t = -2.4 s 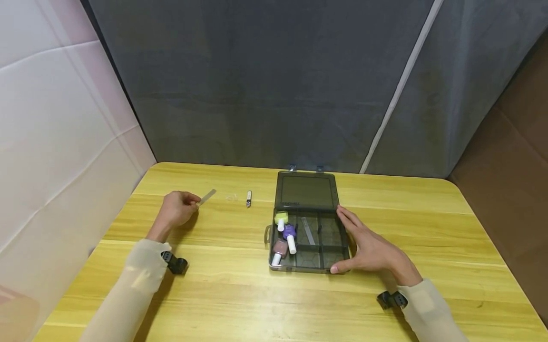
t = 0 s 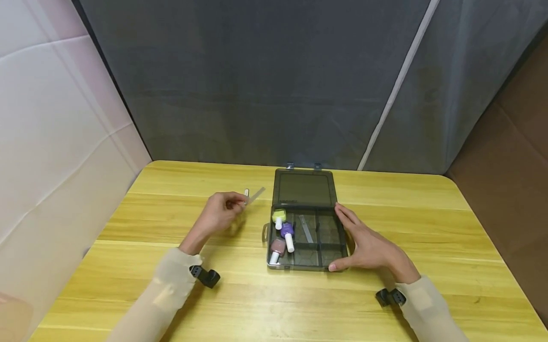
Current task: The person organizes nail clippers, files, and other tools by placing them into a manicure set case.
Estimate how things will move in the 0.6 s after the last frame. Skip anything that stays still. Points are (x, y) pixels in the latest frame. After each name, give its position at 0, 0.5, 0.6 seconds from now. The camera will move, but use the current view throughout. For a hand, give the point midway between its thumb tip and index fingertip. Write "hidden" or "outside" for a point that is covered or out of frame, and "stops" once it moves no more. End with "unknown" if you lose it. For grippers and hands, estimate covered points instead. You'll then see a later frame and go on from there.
flat silver nail file: (254, 197) (269, 198) hidden
left hand: (235, 203) (249, 207) unknown

